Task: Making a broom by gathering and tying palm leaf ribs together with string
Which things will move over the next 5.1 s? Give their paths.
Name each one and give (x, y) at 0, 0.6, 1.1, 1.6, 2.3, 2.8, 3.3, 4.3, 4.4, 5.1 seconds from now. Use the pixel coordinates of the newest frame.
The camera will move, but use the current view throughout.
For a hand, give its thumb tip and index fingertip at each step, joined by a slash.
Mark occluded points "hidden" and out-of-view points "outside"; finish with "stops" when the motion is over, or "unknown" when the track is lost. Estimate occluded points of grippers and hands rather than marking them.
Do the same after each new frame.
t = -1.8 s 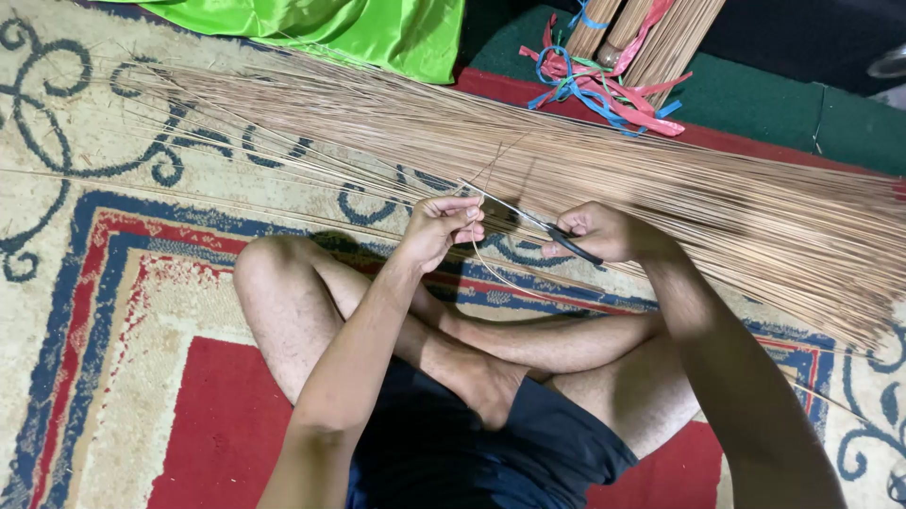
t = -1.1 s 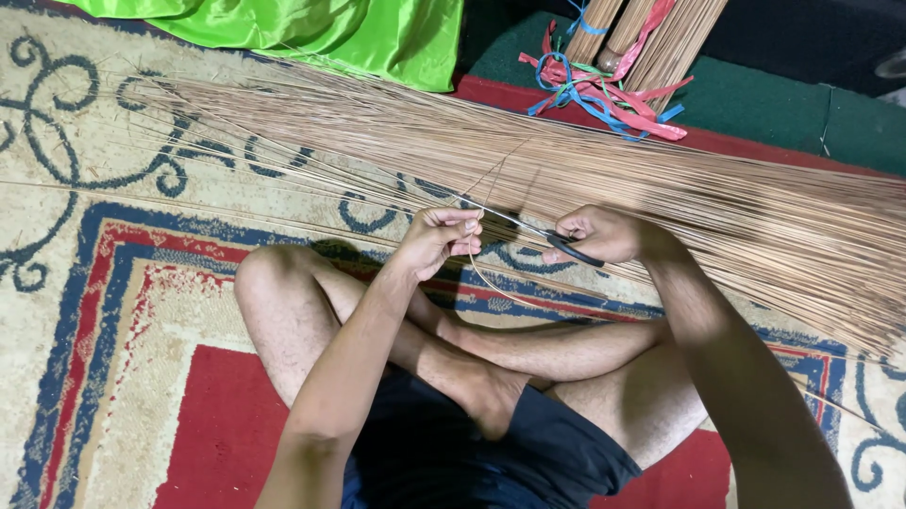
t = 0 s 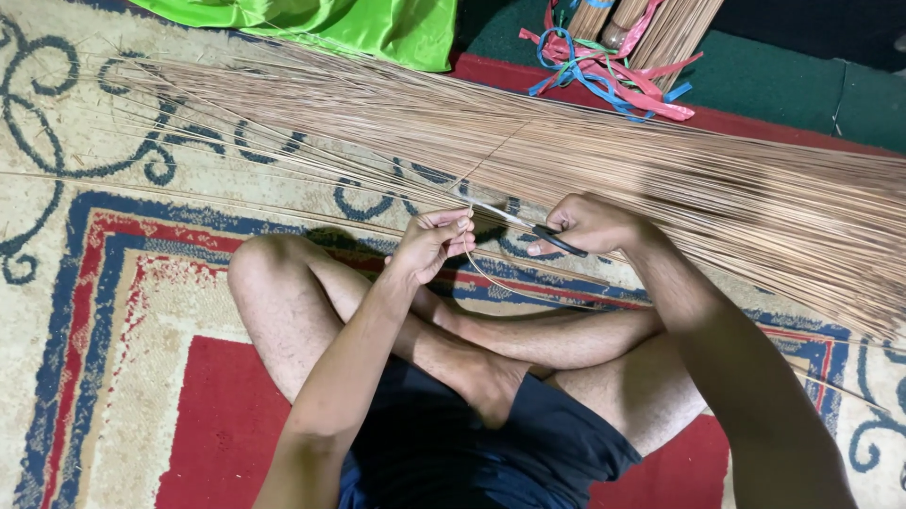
black-handled scissors: (528, 228) (501, 274) (503, 285) stops
thin palm leaf rib: (549, 301) (556, 303) (581, 282) (531, 231) (480, 212) (468, 205) (459, 202) hidden hidden hidden
thin palm leaf rib: hidden hidden hidden hidden hidden hidden hidden (390, 224) (385, 222) (387, 196)
left hand: (467, 221)/(470, 211) (453, 244)/(455, 232) (384, 195)/(383, 185) (273, 138)/(251, 153) (427, 227)/(430, 207) (413, 192)/(408, 189) (372, 181)/(375, 176) (389, 224)/(392, 213) (388, 225)/(390, 214) (385, 205)/(375, 200)
right hand: (537, 254)/(566, 250) (523, 295)/(530, 272) (552, 263)/(550, 291) (578, 255)/(577, 263) (564, 241)/(558, 244) (591, 241)/(591, 237) (567, 234)/(571, 234) (549, 265)/(552, 263) (549, 265)/(553, 265) (605, 257)/(599, 246)

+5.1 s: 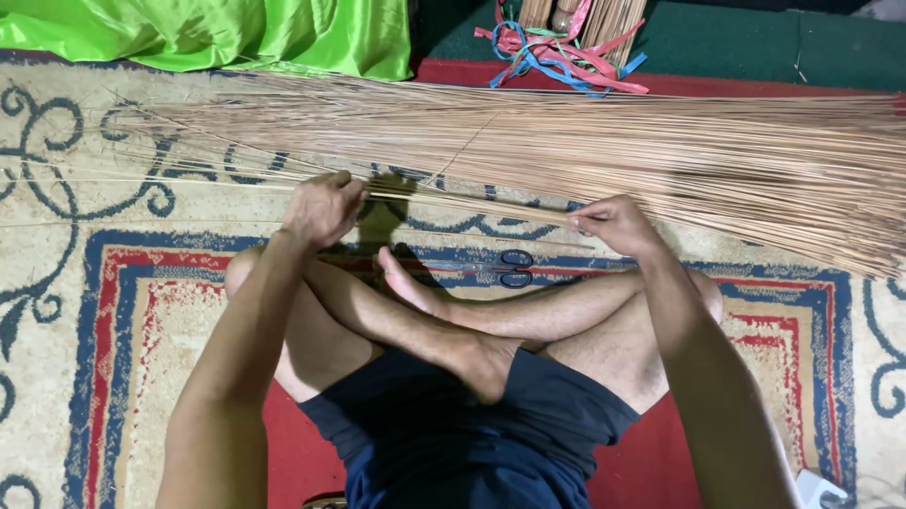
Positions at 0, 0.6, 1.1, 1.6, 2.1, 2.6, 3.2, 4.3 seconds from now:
thin palm leaf rib: (361, 194) (374, 204) (378, 196) (374, 203) (401, 207) (452, 213) (495, 225) (573, 253)
left hand: (361, 203)/(351, 200) (378, 205)/(369, 211) (388, 200)/(390, 200) (436, 223)/(437, 222) (411, 221)/(415, 218) (434, 226)/(434, 219) (451, 247)/(457, 227) (419, 232)/(428, 219)
right hand: (576, 224)/(570, 215) (614, 188)/(648, 180) (620, 192)/(627, 189) (503, 224)/(493, 206) (566, 233)/(565, 231) (541, 231)/(540, 226) (519, 236)/(516, 229) (484, 232)/(487, 235)

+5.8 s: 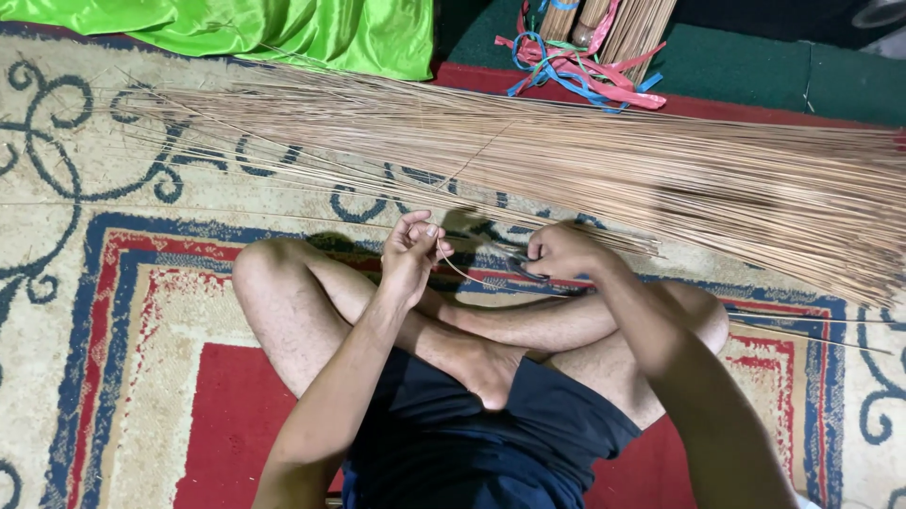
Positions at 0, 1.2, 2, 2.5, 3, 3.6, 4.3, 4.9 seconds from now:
black-handled scissors: (518, 257) (513, 261) (513, 262) (503, 257) (493, 272) stops
thin palm leaf rib: (573, 297) (572, 302) (573, 303) (570, 300) (567, 299) (521, 247) (480, 208) (462, 201)
left hand: (432, 228)/(429, 212) (462, 233)/(466, 225) (461, 234)/(465, 227) (439, 240)/(440, 231) (413, 221)/(413, 214) (232, 153)/(227, 152) (443, 221)/(448, 217) (442, 205)/(450, 199)
right hand: (525, 272)/(532, 263) (508, 278)/(526, 278) (507, 278)/(526, 281) (507, 277)/(526, 276) (513, 292)/(521, 274) (546, 250)/(542, 254) (525, 239)/(520, 236) (541, 221)/(535, 217)

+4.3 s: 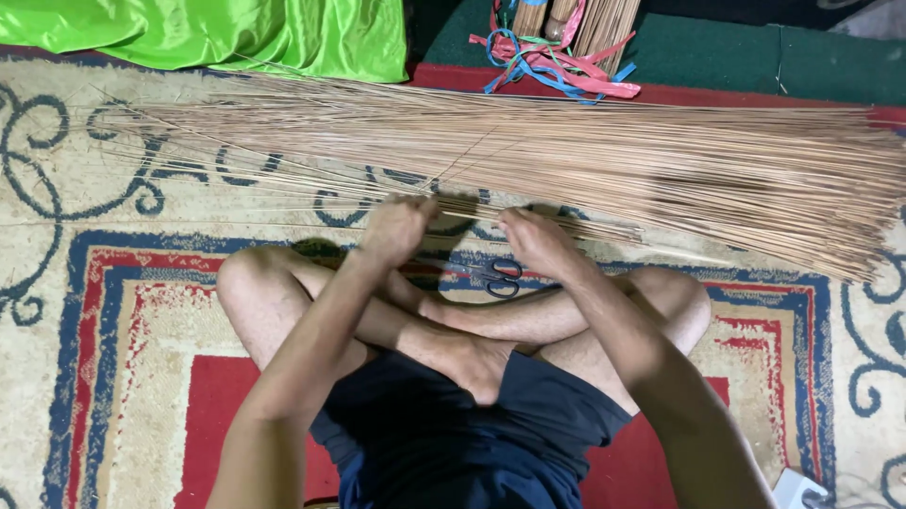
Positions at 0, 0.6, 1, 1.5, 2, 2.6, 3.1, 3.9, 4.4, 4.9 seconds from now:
thin palm leaf rib: (460, 206) (443, 201) (445, 204) (445, 203) hidden hidden hidden hidden hidden hidden
thin palm leaf rib: hidden hidden hidden hidden (360, 224) (353, 216) (343, 202) (342, 208) (347, 204) (354, 206)
left hand: (424, 222)/(430, 218) (423, 206)/(432, 199) (418, 211)/(434, 201) (424, 210)/(438, 195) (366, 232)/(368, 231) (381, 227)/(389, 221) (377, 214)/(378, 214) (416, 214)/(415, 215) (439, 210)/(433, 215) (453, 223)/(449, 226)
right hand: (507, 235)/(502, 232) (522, 216)/(517, 212) (552, 224)/(546, 220) (556, 222)/(552, 215) (535, 248)/(537, 248) (537, 247)/(534, 240) (583, 199)/(595, 188) (600, 199)/(611, 190) (604, 198)/(612, 188) (523, 224)/(518, 198)

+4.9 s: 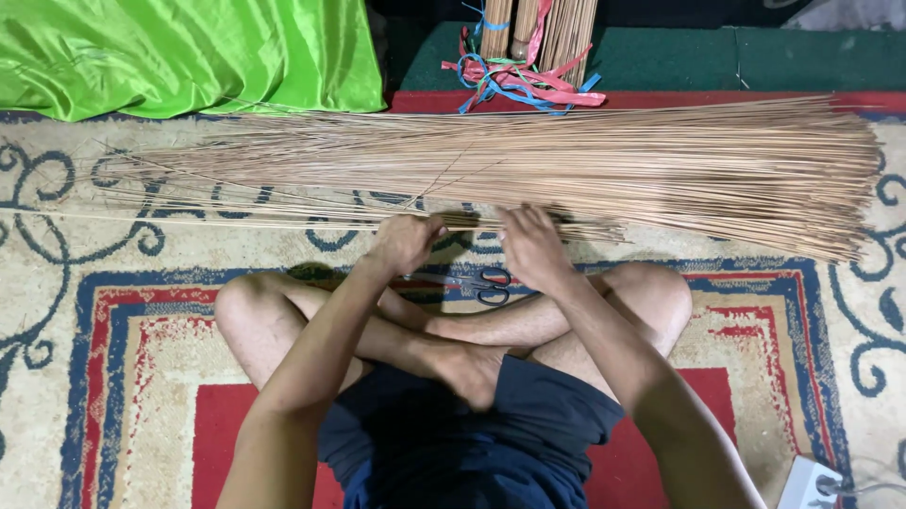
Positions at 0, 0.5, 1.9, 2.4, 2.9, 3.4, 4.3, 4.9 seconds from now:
thin palm leaf rib: (340, 226) (347, 222) (472, 232) (495, 239) (525, 256) (542, 259) (546, 272) (537, 292)
left hand: (435, 235)/(432, 238) (402, 242)/(406, 239) (407, 251)/(410, 243) (414, 257)/(417, 244) (424, 259)/(431, 254) (382, 231)/(373, 228) (377, 217)/(383, 209) (387, 240)/(394, 234)
right hand: (501, 230)/(494, 206) (533, 238)/(527, 234) (539, 242)/(539, 241) (531, 242)/(535, 243) (498, 257)/(499, 257) (498, 244)/(501, 247) (487, 262)/(487, 266) (491, 293)/(496, 274)

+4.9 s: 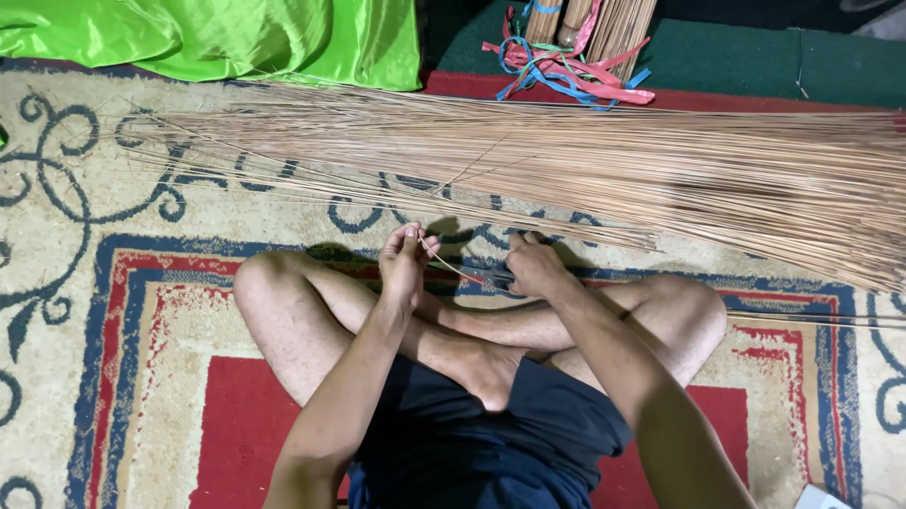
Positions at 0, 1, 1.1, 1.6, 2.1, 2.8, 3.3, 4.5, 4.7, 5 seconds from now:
black-handled scissors: (495, 281) (515, 254) (512, 253) (505, 251) (505, 251) (503, 253) (488, 259) stops
thin palm leaf rib: (559, 297) (568, 298) (568, 299) (566, 299) (566, 300) (564, 299) (562, 302) (569, 242) (493, 226) (451, 212)
left hand: (410, 228)/(417, 223) (442, 225)/(444, 221) (445, 227)/(446, 221) (452, 231)/(456, 226) (455, 231)/(457, 226) (454, 234)/(455, 228) (442, 246)/(443, 244) (279, 177)/(245, 190) (467, 223)/(471, 196) (384, 222)/(390, 224)
right hand: (511, 292)/(517, 273) (512, 273)/(532, 273) (506, 270)/(527, 272) (502, 269)/(524, 270) (504, 269)/(528, 270) (500, 271)/(526, 272) (490, 278)/(521, 276) (523, 236)/(525, 236) (485, 232)/(486, 232) (528, 238)/(521, 237)

